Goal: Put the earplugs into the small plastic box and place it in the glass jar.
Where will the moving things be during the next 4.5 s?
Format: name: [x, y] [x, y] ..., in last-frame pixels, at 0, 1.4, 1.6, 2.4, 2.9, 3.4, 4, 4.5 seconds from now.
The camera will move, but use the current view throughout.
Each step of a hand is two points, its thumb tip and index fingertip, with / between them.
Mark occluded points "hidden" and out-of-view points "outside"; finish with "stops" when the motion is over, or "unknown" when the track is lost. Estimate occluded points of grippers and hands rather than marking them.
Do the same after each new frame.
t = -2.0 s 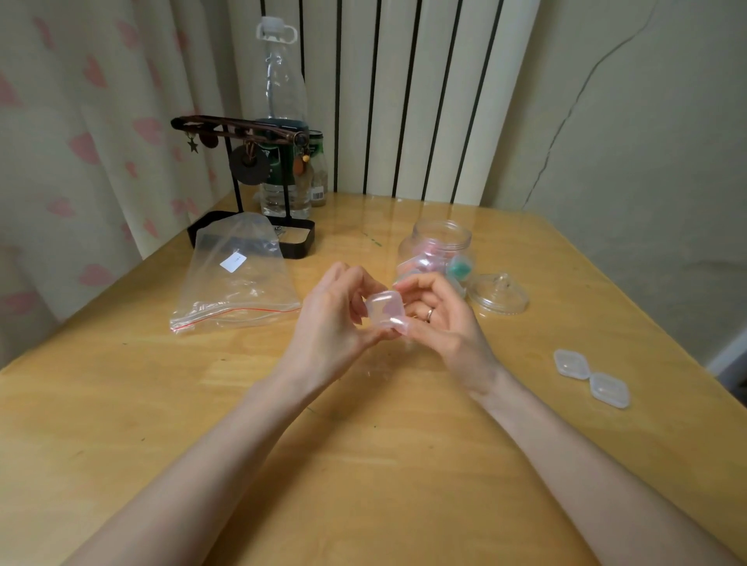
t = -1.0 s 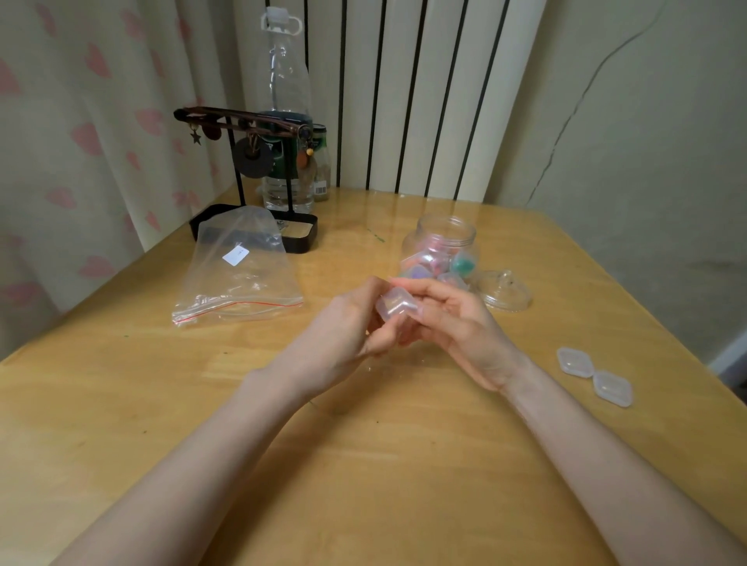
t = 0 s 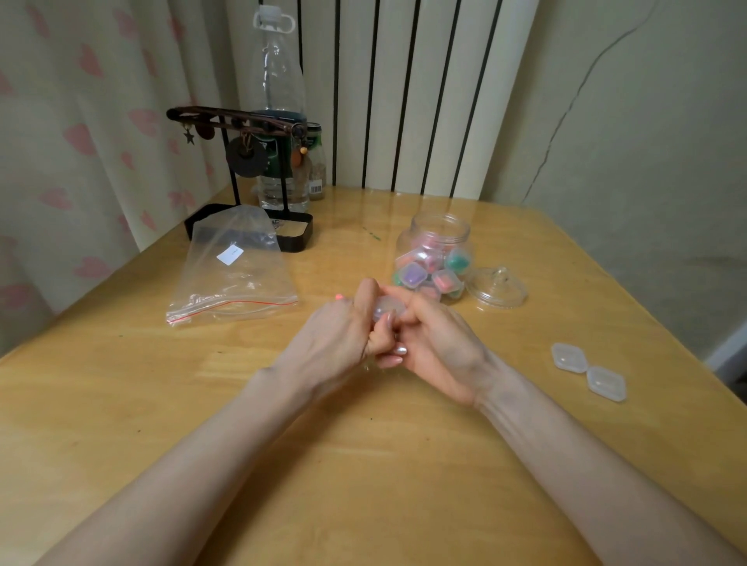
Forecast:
small clear plastic box: [388, 309] [399, 342] [400, 340] [393, 313] [393, 317] [394, 295] [310, 231] [300, 235]
left hand: [402, 313]/[376, 306] [410, 368]/[424, 357] [412, 370]/[423, 356] [400, 315]/[412, 313] [392, 313]/[415, 317] [378, 282]/[414, 296] [298, 236]/[305, 238] [284, 232]/[294, 235]
right hand: [385, 314]/[350, 309] [401, 351]/[382, 334] [402, 348]/[385, 333] [380, 340]/[377, 293] [389, 330]/[388, 300] [397, 308]/[400, 274] [375, 320]/[357, 299] [346, 335]/[336, 315]

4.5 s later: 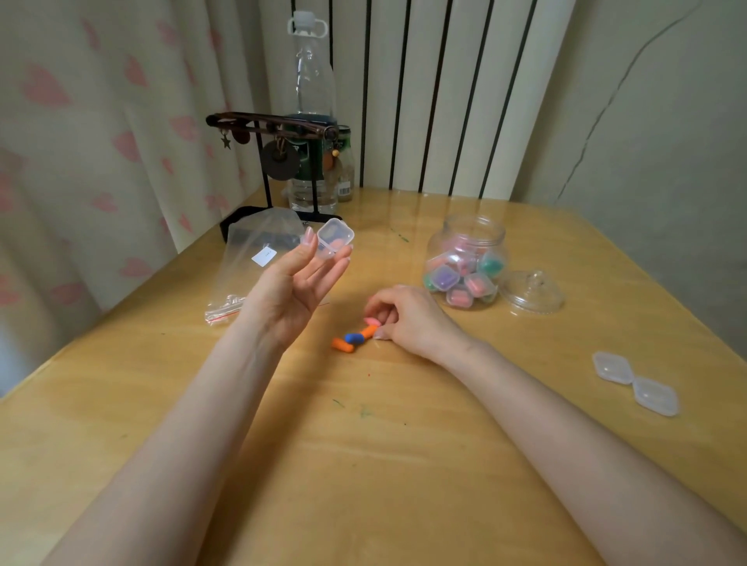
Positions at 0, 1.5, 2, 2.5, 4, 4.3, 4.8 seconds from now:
small clear plastic box: [334, 237] [358, 269] [369, 277] [367, 288] hidden hidden hidden
small clear plastic box: [613, 368] [613, 368] [613, 368] [613, 368] [433, 320] [442, 319] [446, 330]
pink earplug: hidden [375, 256] [361, 273] hidden hidden hidden hidden
pink earplug: [372, 322] [373, 263] [363, 278] hidden hidden hidden hidden
left hand: [319, 234]/[328, 237] [341, 257]/[351, 272] [361, 264]/[384, 272] [370, 265]/[392, 277] [437, 322]/[449, 299] [447, 332]/[457, 296] [452, 336]/[461, 312]
right hand: [377, 337]/[366, 317] [373, 263]/[369, 244] [358, 262]/[352, 263] [360, 299]/[348, 266] [438, 338]/[422, 298] [447, 340]/[427, 297] [448, 348]/[438, 312]

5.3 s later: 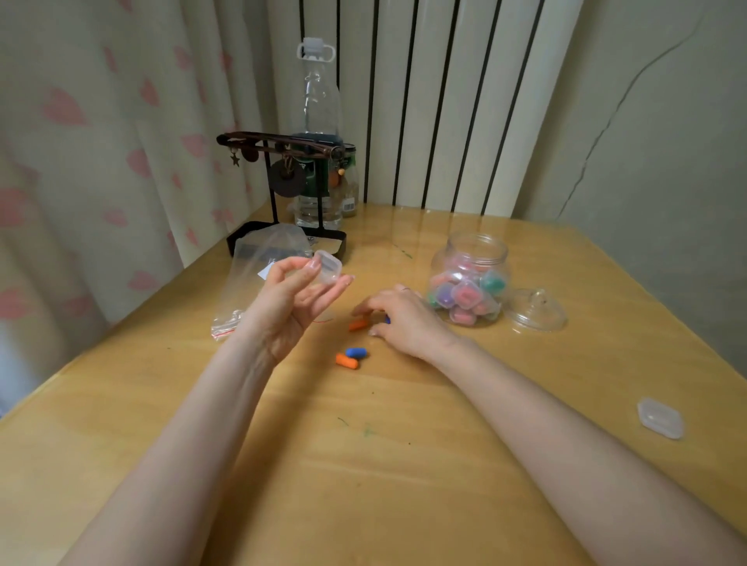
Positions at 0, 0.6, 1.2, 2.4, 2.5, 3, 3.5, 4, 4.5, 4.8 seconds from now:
small clear plastic box: [326, 267] [327, 259] [357, 280] [386, 301] [383, 300] [379, 313] hidden hidden hidden hidden
small clear plastic box: [661, 418] [661, 418] [661, 418] [661, 418] [661, 418] [661, 418] [653, 417] [645, 417] [479, 348] [470, 354]
orange earplug: [347, 362] [340, 355] [375, 347] [388, 305] [384, 302] hidden hidden hidden hidden hidden
orange earplug: [360, 324] [374, 332] [388, 339] [376, 290] [381, 299] hidden hidden hidden hidden hidden
blue earplug: [356, 352] [356, 352] [356, 352] [356, 352] [356, 352] [356, 352] [356, 352] [412, 354] [449, 386] [449, 386]
left hand: [323, 260]/[314, 257] [319, 260]/[322, 258] [346, 285]/[350, 274] [382, 295]/[403, 290] [376, 293]/[400, 289] [387, 293]/[401, 310] [398, 343]/[391, 307] [413, 358]/[411, 350] [444, 367]/[446, 347] [465, 357]/[470, 316]
right hand: [371, 329]/[351, 311] [334, 363]/[327, 359] [379, 351]/[370, 345] [373, 284]/[384, 282] [371, 281]/[382, 287] [377, 334]/[365, 279] [486, 252]/[502, 227] [635, 425]/[622, 403] [464, 367]/[469, 329] [452, 377]/[453, 330]

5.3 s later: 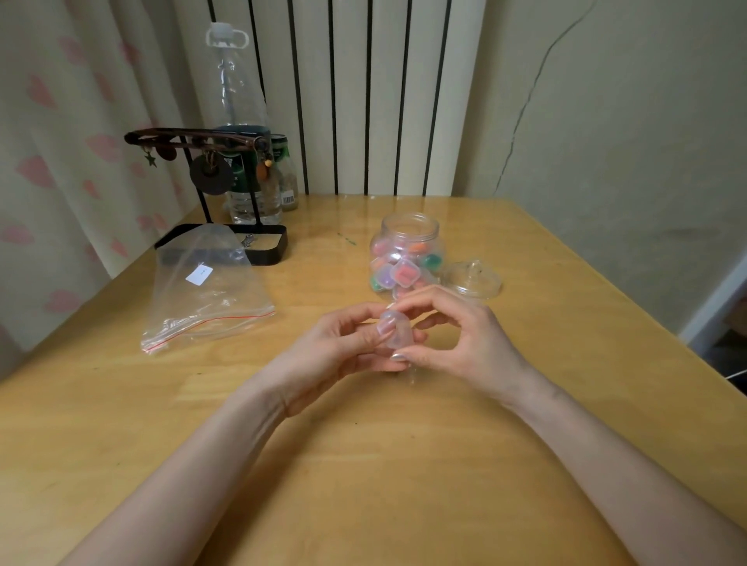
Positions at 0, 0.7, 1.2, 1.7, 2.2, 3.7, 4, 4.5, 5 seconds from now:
small clear plastic box: [394, 333] [399, 339] [406, 335] [395, 318] [329, 283] [384, 333] [400, 357] [393, 341] [390, 338]
blue earplug: [382, 342] [382, 342] [382, 342] [382, 342] [382, 342] hidden hidden [394, 336] [392, 327]
blue earplug: [389, 363] [389, 363] [389, 363] [389, 363] [389, 363] hidden [424, 344] [400, 341] hidden
left hand: [393, 328]/[412, 322] [402, 361]/[417, 320] [416, 351]/[425, 315] [378, 329]/[399, 301] [315, 286]/[320, 280] [389, 347]/[395, 321] [408, 369]/[427, 349] [389, 350]/[405, 326] [397, 351]/[407, 323]
right hand: [395, 354]/[392, 313] [395, 350]/[391, 327] [403, 336]/[392, 329] [416, 311]/[404, 292] [391, 366]/[370, 338] [386, 322]/[409, 345] [381, 324]/[405, 340] [401, 328]/[397, 330] [400, 333]/[397, 323]

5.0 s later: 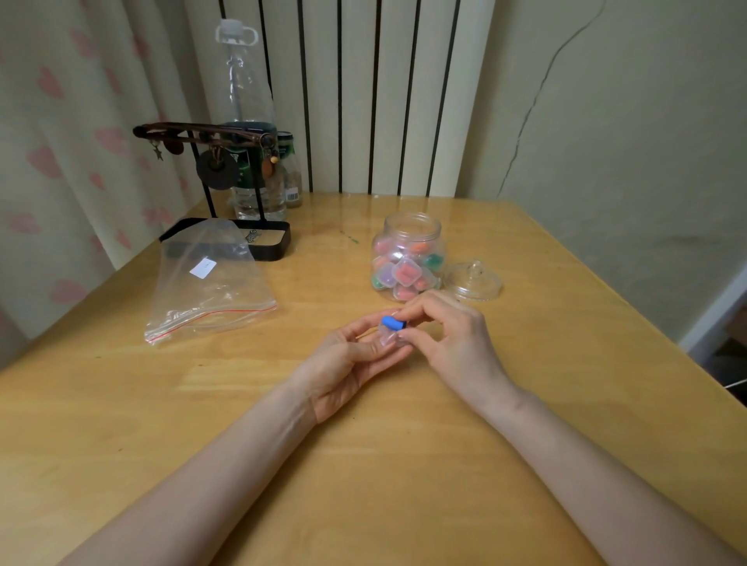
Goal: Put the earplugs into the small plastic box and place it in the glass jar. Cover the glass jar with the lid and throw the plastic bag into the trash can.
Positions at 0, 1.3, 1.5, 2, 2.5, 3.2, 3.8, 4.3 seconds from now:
small clear plastic box: [390, 335] [386, 329] [385, 331] [395, 287] [397, 255] stops
blue earplug: [392, 323] [387, 325] [386, 327] [394, 284] [395, 251] hidden hidden hidden
blue earplug: hidden [387, 330] [386, 332] [394, 287] [395, 253] hidden hidden hidden
clear glass jar lid: [473, 280] [473, 280] [473, 280] [473, 280] [473, 280] [408, 216] [417, 216] [415, 215]
left hand: [396, 347]/[407, 320] [398, 327]/[410, 327] [404, 333]/[410, 334] [373, 304]/[380, 305] [376, 305]/[378, 299] [432, 280]/[379, 235] stops
right hand: [400, 330]/[397, 320] [385, 350]/[376, 305] [385, 353]/[376, 307] [384, 298]/[396, 274] [445, 283]/[455, 257] [412, 246]/[392, 212] [381, 226]/[405, 204] [384, 230]/[401, 212]

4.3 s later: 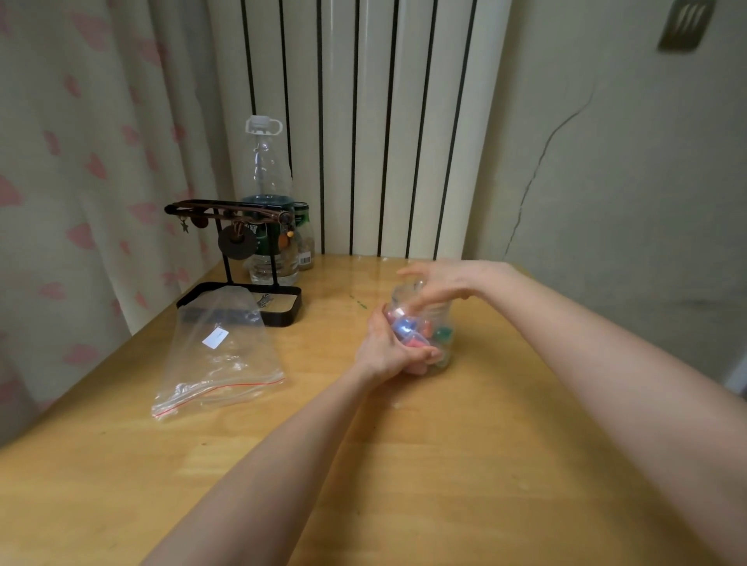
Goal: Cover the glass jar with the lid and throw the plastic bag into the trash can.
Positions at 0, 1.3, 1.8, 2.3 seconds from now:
clear plastic zip bag: [218, 352] [437, 349] outside outside
left hand: [440, 355]/[389, 304] [445, 358]/[431, 325] [726, 488]/[687, 418] outside
right hand: [392, 305]/[408, 285] [449, 369]/[442, 359] outside outside

